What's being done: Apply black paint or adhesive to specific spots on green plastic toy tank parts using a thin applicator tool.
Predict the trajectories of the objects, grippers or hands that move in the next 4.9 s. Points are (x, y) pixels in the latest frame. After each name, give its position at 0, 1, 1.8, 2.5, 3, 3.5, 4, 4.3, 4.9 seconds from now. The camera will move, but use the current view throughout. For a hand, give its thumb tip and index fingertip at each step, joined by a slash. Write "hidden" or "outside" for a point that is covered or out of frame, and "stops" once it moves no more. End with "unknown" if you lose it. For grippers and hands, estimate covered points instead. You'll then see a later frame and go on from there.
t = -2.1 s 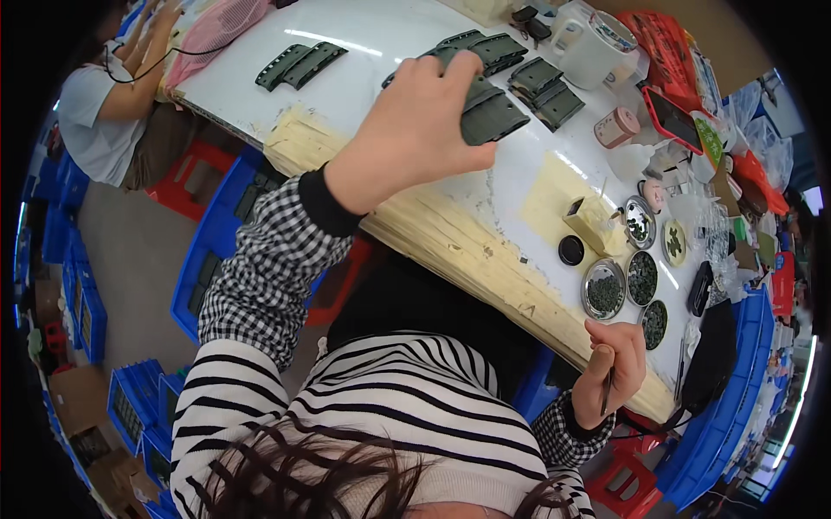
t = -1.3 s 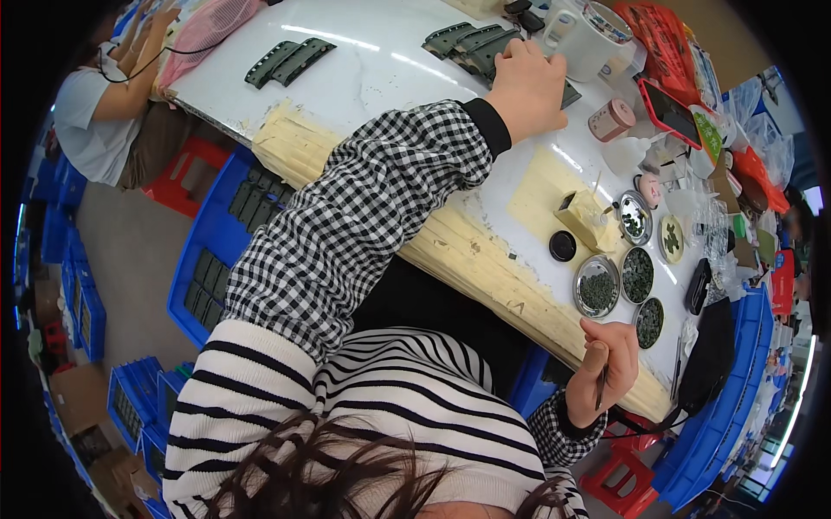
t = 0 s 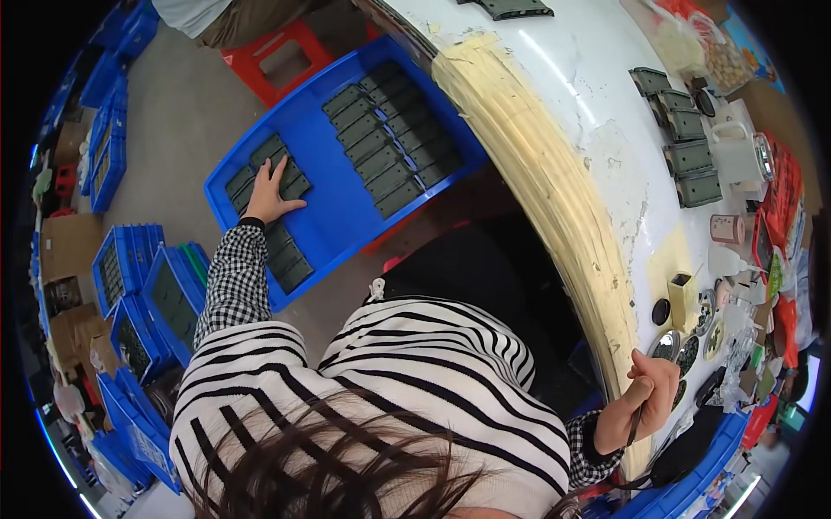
stack of green toy tank hulls: (273, 175) (498, 5) (633, 52) (616, 37) stops
green toy tank hull: (239, 189) hidden hidden hidden hidden (268, 143) (278, 150) (291, 96) (745, 276)
metal tweezers: (638, 415) (633, 418) (642, 410) (642, 402) (645, 407) (639, 398) (620, 418) (659, 425) (656, 429)
left hand: (301, 206)/(284, 157) (476, 45)/outside (642, 61)/(618, 31) (596, 17)/(592, 11) outside (267, 141)/(259, 126) (283, 158)/(269, 150) (287, 83)/(303, 73) (724, 215)/(713, 228)
right hand: (649, 372)/(638, 355) (634, 371)/(637, 357) (646, 369)/(645, 363) (644, 359)/(645, 355) (652, 362)/(646, 356) (642, 355)/(636, 345) (632, 379)/(624, 359) (671, 488)/(667, 392) (656, 399)/(674, 396)

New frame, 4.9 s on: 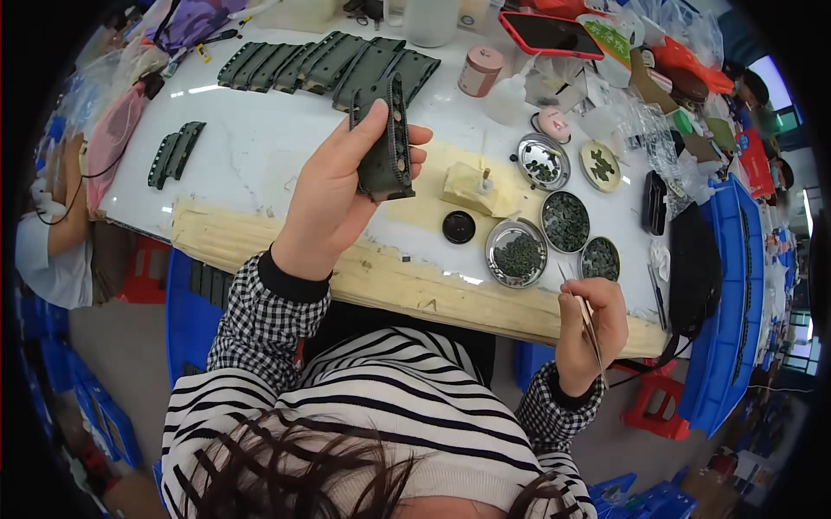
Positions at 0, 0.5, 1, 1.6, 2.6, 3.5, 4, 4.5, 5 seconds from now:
green toy tank hull: (383, 140) (370, 198) (373, 207) (382, 220) (410, 264) (408, 269) (410, 270) (409, 263) (357, 240)
metal tweezers: (586, 324) (599, 265) (571, 260) (579, 277) (494, 292) (496, 298) (497, 281) (511, 279) (525, 254)
left hand: (367, 103)/(402, 114) (361, 175)/(383, 169) (366, 190)/(376, 165) (381, 201)/(396, 210) (401, 224)/(432, 243) (401, 229)/(436, 242) (405, 229)/(430, 251) (395, 232)/(419, 201) (364, 240)/(369, 201)
right hand: (557, 296)/(574, 276) (571, 246)/(567, 237) (534, 243)/(537, 236) (531, 252)/(532, 240) (447, 280)/(443, 254) (447, 276)/(441, 255) (474, 263)/(445, 249) (494, 258)/(462, 245) (493, 235)/(485, 230)

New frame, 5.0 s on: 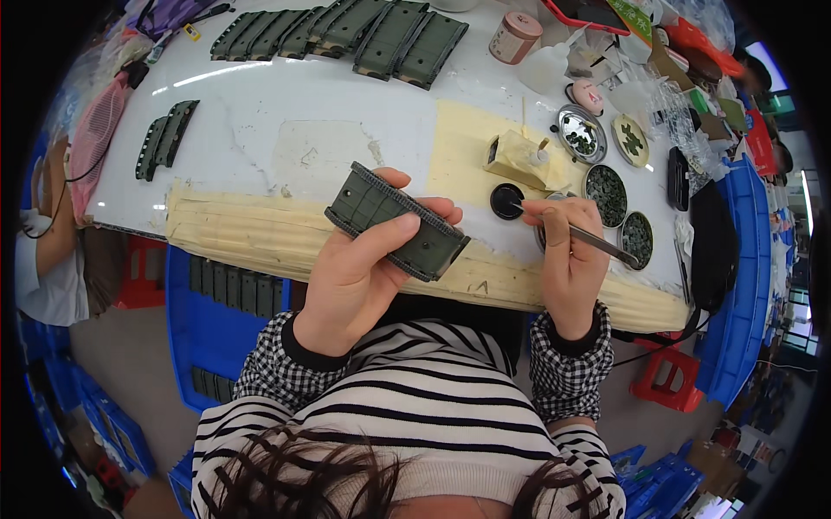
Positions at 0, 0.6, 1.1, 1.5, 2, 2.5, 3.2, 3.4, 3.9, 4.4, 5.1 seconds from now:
green toy tank hull: (397, 222) (395, 216) (409, 220) (409, 221) (408, 220) (414, 223) (421, 227) stops
metal tweezers: (576, 232) (575, 234) (567, 278) (565, 276) (561, 284) (550, 314) (556, 322) stops
left hand: (408, 221)/(408, 176) (395, 205)/(398, 170) (411, 208)/(412, 174) (411, 206)/(412, 173) (412, 209)/(411, 172) (411, 213)/(425, 176) (418, 219)/(428, 180) (416, 219)/(419, 176) (416, 220)/(420, 174) (416, 220)/(427, 180) (418, 219)/(428, 177)
right hand: (543, 212)/(532, 206) (545, 211)/(529, 206) (532, 260)/(503, 246) (526, 258)/(500, 244) (514, 260)/(496, 247) (495, 307)/(491, 269) (496, 322)/(494, 281) (492, 316)/(496, 271) (496, 318)/(501, 278) stops

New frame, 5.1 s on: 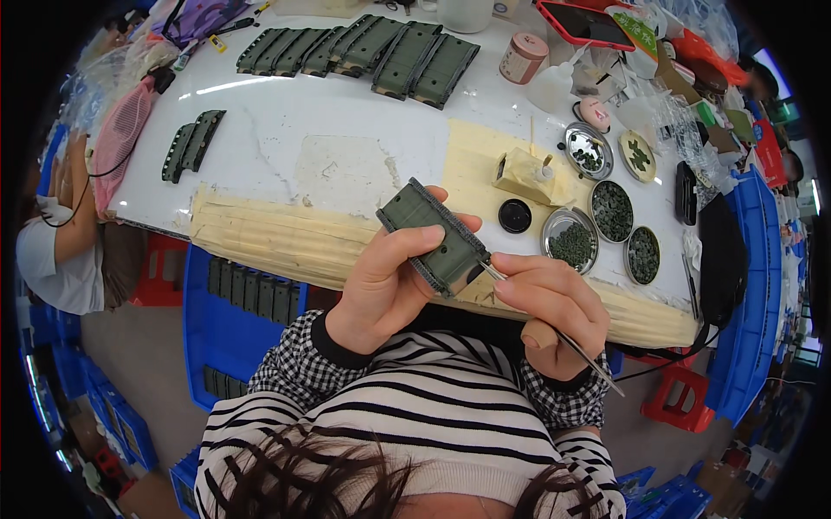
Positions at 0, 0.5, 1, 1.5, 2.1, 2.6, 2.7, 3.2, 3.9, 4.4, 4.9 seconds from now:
green toy tank hull: (432, 237) (433, 237) (437, 238) (440, 239) (431, 198) (433, 217) (421, 218) (423, 225) (446, 233) (481, 270) (472, 266)
metal tweezers: (554, 327) (556, 324) (558, 322) (560, 322) (553, 331) (637, 284) (638, 264) (621, 246) (610, 232) (534, 336) (578, 280)
left hand: (428, 229)/(440, 191) (430, 230)/(439, 192) (432, 230)/(443, 195) (435, 226)/(448, 194) (364, 164)/(449, 182) (365, 181)/(427, 167) (407, 201)/(418, 158) (427, 229)/(425, 178) (431, 216)/(454, 224) (466, 229)/(492, 257) (464, 237)/(478, 272)
right hand: (498, 329)/(501, 286) (502, 325)/(504, 281) (507, 321)/(501, 284) (509, 316)/(508, 278) (489, 338)/(507, 273) (619, 264)/(612, 226) (627, 245)/(612, 222) (593, 229)/(584, 227) (582, 218)/(576, 215) (479, 321)/(491, 274) (540, 271)/(513, 255)

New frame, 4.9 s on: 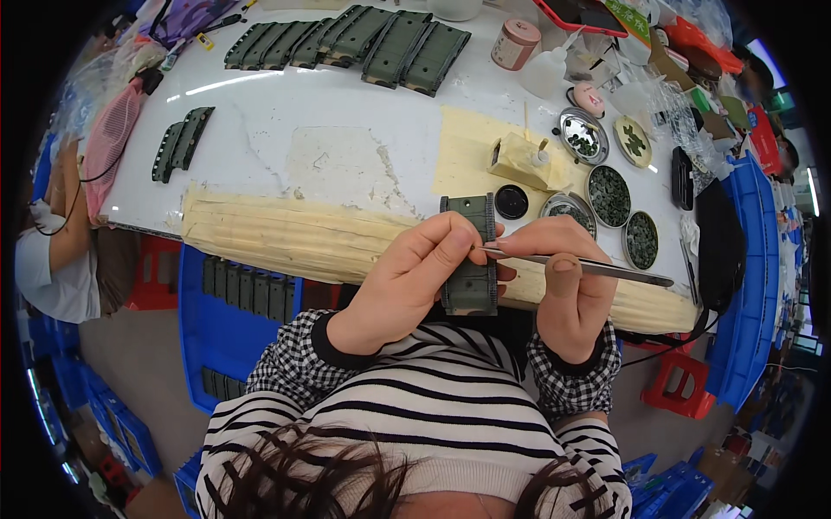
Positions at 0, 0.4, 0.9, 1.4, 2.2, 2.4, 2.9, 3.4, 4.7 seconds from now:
green toy tank hull: (469, 254) (466, 256) (458, 246) (425, 215) (424, 208) (426, 210) (425, 210) (428, 211) (431, 178)
metal tweezers: (579, 265) (574, 262) (608, 249) (572, 217) (564, 292) (561, 290) (557, 295) (545, 325) (585, 318)
left hand: (460, 224)/(475, 260) (459, 226)/(477, 258) (448, 222)/(467, 189) (409, 202)/(395, 148) (406, 197)/(402, 155) (409, 198)/(405, 155) (411, 199)/(403, 155) (410, 203)/(402, 151) (364, 150)/(435, 169)
right hand: (540, 257)/(512, 241) (531, 256)/(503, 243) (585, 226)/(550, 220) (537, 203)/(528, 201) (522, 279)/(498, 258) (517, 275)/(493, 254) (500, 276)/(487, 256) (476, 313)/(478, 272) (593, 339)/(573, 248)

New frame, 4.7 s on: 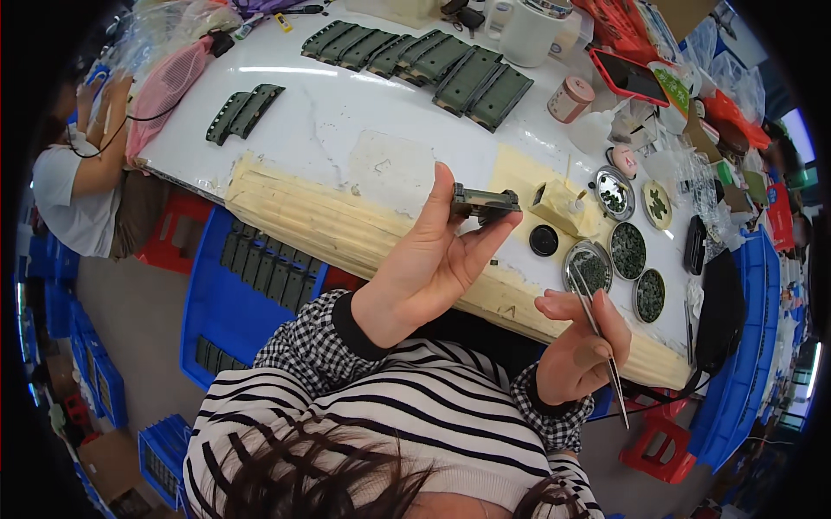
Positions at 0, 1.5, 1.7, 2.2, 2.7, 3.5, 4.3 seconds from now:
green toy tank hull: (484, 204) (504, 246) (504, 248) (495, 226) (506, 246) (485, 347) (450, 259)
metal tweezers: (599, 344) (563, 357) (557, 358) (584, 352) (570, 321) (631, 337) (644, 77)
left hand: (434, 165)/(487, 197) (463, 197)/(509, 216) (458, 200)/(507, 216) (452, 181)/(506, 215) (440, 206)/(485, 213) (467, 359)/(500, 346) (439, 256)/(470, 226)
right hand: (603, 362)/(596, 284) (519, 327)/(537, 288) (517, 325)/(534, 289) (528, 336)/(552, 299) (482, 311)/(558, 294) (661, 366)/(611, 304) (660, 106)/(631, 54)

